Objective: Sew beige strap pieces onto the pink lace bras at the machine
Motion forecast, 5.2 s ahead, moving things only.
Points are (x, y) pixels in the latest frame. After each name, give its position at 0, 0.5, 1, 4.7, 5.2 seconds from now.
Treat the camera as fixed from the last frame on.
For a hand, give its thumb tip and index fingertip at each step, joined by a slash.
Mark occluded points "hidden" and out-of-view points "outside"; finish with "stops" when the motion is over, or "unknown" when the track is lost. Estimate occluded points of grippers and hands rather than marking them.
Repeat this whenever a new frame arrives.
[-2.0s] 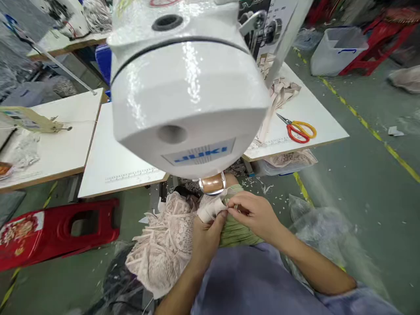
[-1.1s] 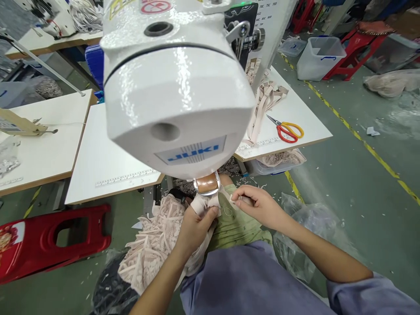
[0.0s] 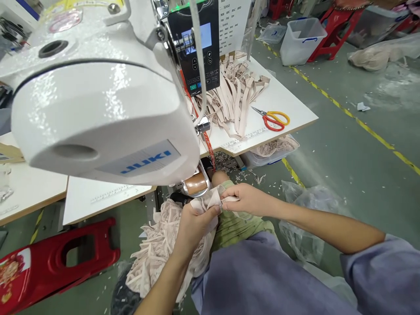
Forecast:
pink lace bra with beige strap: (207, 207) (203, 212) (179, 208) (187, 207) (223, 200)
left hand: (223, 205)/(221, 205) (205, 208)/(209, 205) (201, 238)/(187, 195) (202, 204)/(185, 187) (238, 238)/(223, 207)
right hand: (224, 205)/(230, 210) (221, 203)/(224, 207) (207, 187)/(211, 192) (196, 157)/(193, 148) (228, 187)/(223, 192)

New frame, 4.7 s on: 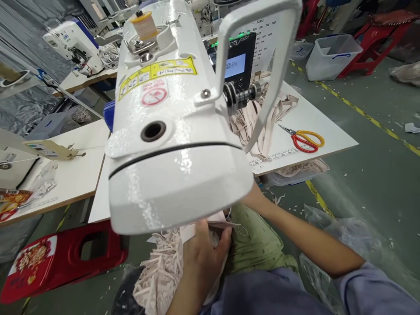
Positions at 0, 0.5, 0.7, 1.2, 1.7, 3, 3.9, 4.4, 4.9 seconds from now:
pink lace bra with beige strap: (205, 229) (245, 228) (248, 228) (231, 234) (229, 228) (226, 232) (215, 238) (214, 236) (221, 230)
red and yellow scissors: (303, 139) (303, 139) (303, 139) (303, 139) (303, 139) hidden (255, 249) (240, 244) (289, 173)
left hand: (220, 227)/(204, 206) (260, 277)/(245, 238) (249, 270)/(254, 245) (234, 223)/(232, 235) (231, 229)/(235, 241) (223, 220)/(225, 229) (216, 222)/(214, 234) (219, 222)/(218, 234) (217, 220)/(222, 230)
right hand: (218, 177)/(216, 166) (251, 215)/(245, 218) (245, 236)/(247, 246) (238, 220)/(230, 217) (235, 225)/(234, 223) unknown

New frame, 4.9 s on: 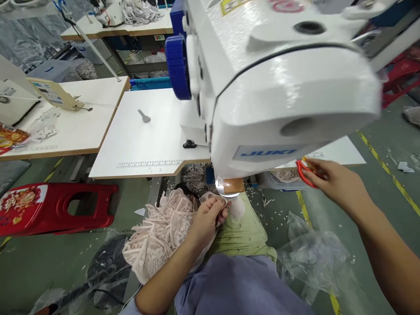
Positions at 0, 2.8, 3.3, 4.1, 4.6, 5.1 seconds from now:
pink lace bra with beige strap: (226, 208) (202, 205) (200, 204) (206, 200) (243, 217) (234, 214)
red and yellow scissors: (304, 171) (321, 131) stops
left hand: (226, 198)/(226, 209) (223, 210)/(222, 183) (226, 210)/(226, 185) (229, 210)/(219, 182) unknown

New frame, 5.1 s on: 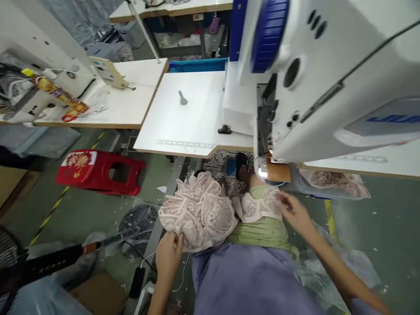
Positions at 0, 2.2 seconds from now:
pink lace bra with beige strap: (259, 206) (277, 212)
left hand: (178, 234)/(174, 245) (303, 216)/(300, 209)

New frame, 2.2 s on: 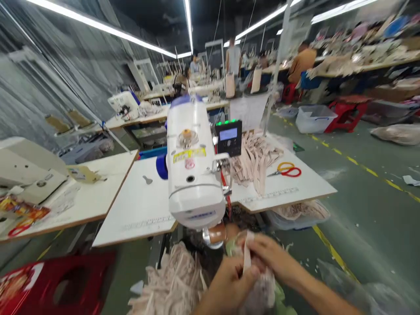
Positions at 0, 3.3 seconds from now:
pink lace bra with beige strap: (255, 271) (229, 266)
left hand: (254, 270)/(255, 262) (209, 248)/(216, 241)

